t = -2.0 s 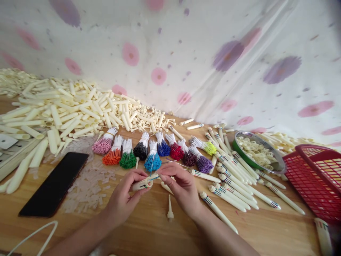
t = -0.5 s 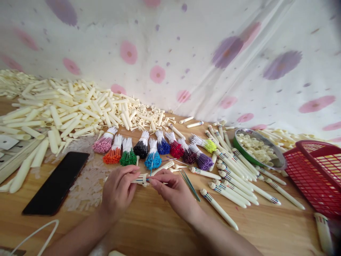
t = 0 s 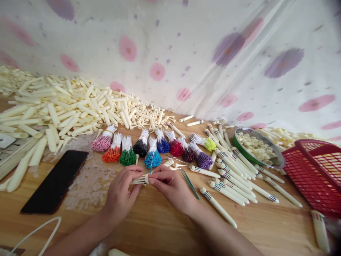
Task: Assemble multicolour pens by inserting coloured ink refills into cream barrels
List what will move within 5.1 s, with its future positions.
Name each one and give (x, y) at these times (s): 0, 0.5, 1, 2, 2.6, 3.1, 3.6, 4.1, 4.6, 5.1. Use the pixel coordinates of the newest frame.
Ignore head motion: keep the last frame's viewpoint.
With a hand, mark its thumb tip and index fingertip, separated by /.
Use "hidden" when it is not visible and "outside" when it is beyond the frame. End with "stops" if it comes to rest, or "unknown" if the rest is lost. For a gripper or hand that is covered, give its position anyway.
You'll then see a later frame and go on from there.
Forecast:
cream slotted pen barrel: (140, 180) (141, 185) (142, 182) (147, 184) (148, 186) (148, 187) (141, 182) (148, 181) (146, 179) (144, 183)
teal tweezers: (189, 183) (189, 183) (189, 183) (179, 184) (179, 184) (176, 188) (182, 170) (184, 172) (185, 174) (185, 174)
left hand: (136, 178)/(142, 177) (146, 186)/(145, 184) (144, 184)/(145, 181) (147, 187)/(156, 178) (148, 187)/(154, 180) (144, 184)/(151, 181) (141, 182)/(142, 180) (152, 185)/(152, 180) (152, 182)/(151, 177) (143, 184)/(146, 183)
right hand: (148, 179)/(142, 182) (154, 186)/(146, 186) (192, 171)/(199, 182) (171, 182)/(172, 183) (170, 182)/(171, 186) (166, 187)/(167, 190) (183, 170)/(186, 171) (162, 147)/(165, 146) (163, 145)/(163, 148) (192, 185)/(200, 193)

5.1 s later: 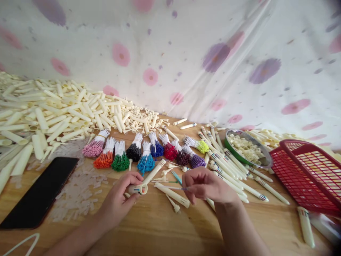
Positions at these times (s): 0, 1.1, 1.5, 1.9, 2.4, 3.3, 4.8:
dark blue ink refill: (173, 188) (155, 193) (154, 193) (147, 192) hidden hidden hidden
right hand: (184, 189)/(192, 197) (164, 197)/(169, 202) (161, 198)/(167, 202) (148, 190)/(156, 199) (155, 191)/(150, 190) (145, 192)/(142, 195) (168, 147)/(170, 146)

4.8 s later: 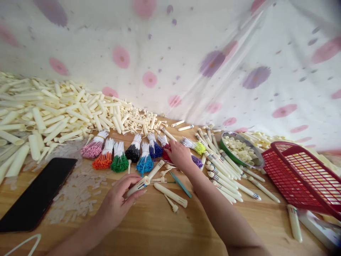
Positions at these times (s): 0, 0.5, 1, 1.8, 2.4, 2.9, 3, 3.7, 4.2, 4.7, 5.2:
cream slotted pen barrel: (139, 186) (137, 185) (137, 185) (140, 186) (142, 191) (143, 193) (143, 193) (136, 186) (136, 186) (135, 183) (132, 184)
teal tweezers: (181, 185) (181, 185) (181, 185) (181, 185) (181, 185) (181, 185) (181, 185) (181, 185) (181, 185) (181, 185) (180, 176)
red ink refill: hidden hidden hidden (165, 188) (164, 191) (160, 193) (158, 193) (148, 186) (147, 184) hidden hidden
left hand: (140, 188)/(142, 183) (138, 187)/(141, 182) (138, 187)/(141, 183) (138, 190)/(145, 179) (141, 194)/(147, 178) (143, 196)/(148, 177) (143, 195)/(148, 177) (137, 186)/(137, 182) (136, 186)/(137, 183) (134, 183)/(136, 180) (132, 185)/(133, 183)
right hand: (166, 148)/(169, 147) (170, 147)/(171, 151) (170, 152)/(173, 157) (180, 190)/(184, 194) (176, 191)/(179, 195) (170, 194)/(174, 196) (168, 193)/(172, 196) (154, 182)/(151, 186) (152, 186)/(145, 187) (147, 185)/(145, 182) (165, 175)/(164, 177)

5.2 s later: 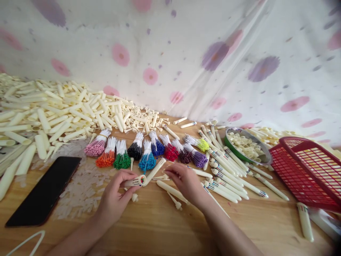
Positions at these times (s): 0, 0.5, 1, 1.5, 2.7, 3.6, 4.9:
teal tweezers: (181, 171) (183, 169) (159, 185) (158, 186) (168, 181) (183, 188) (183, 188)
right hand: (167, 172)/(166, 174) (184, 176)/(183, 174) (155, 187)/(158, 189) (153, 189)/(157, 190) (166, 184)/(169, 184) (184, 154)/(188, 152) (184, 154)/(186, 160)

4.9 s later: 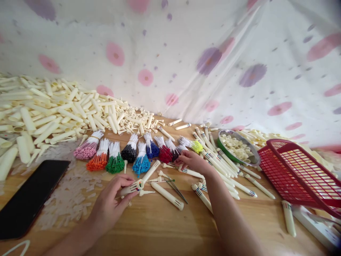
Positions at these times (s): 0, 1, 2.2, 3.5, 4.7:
right hand: (179, 156)/(181, 162) (175, 185)/(176, 193) (164, 190)/(166, 197) (147, 189)/(141, 192) (197, 155)/(201, 160)

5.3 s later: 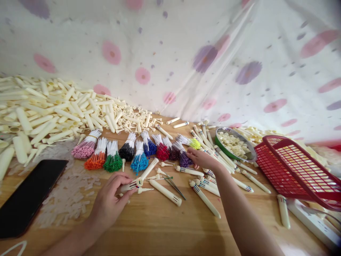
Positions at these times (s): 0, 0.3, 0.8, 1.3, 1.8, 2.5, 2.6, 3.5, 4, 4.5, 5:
cream slotted pen barrel: (132, 186) (132, 186) (132, 187) (132, 188) (131, 186) (136, 193) (136, 193) (132, 187) (132, 187) (134, 190) (134, 192)
purple ink refill: hidden hidden hidden hidden (173, 171) (156, 195) (155, 196) (145, 187) (145, 187) hidden hidden
left hand: (131, 185)/(130, 185) (131, 185)/(131, 186) (131, 185)/(131, 186) (131, 187)/(131, 188) (130, 185)/(131, 186) (130, 190)/(136, 191) (131, 190)/(136, 191) (129, 184)/(131, 186) (129, 185)/(132, 187) (132, 187)/(134, 189) (134, 190)/(134, 191)
right hand: (186, 155)/(189, 158) (187, 155)/(192, 161) (188, 156)/(193, 162) (183, 152)/(189, 160) (183, 179)/(187, 189) (166, 200)/(176, 206) (165, 200)/(175, 205) (153, 190)/(149, 187) (148, 186)/(143, 190) (147, 192)/(143, 189) (151, 190)/(144, 189)

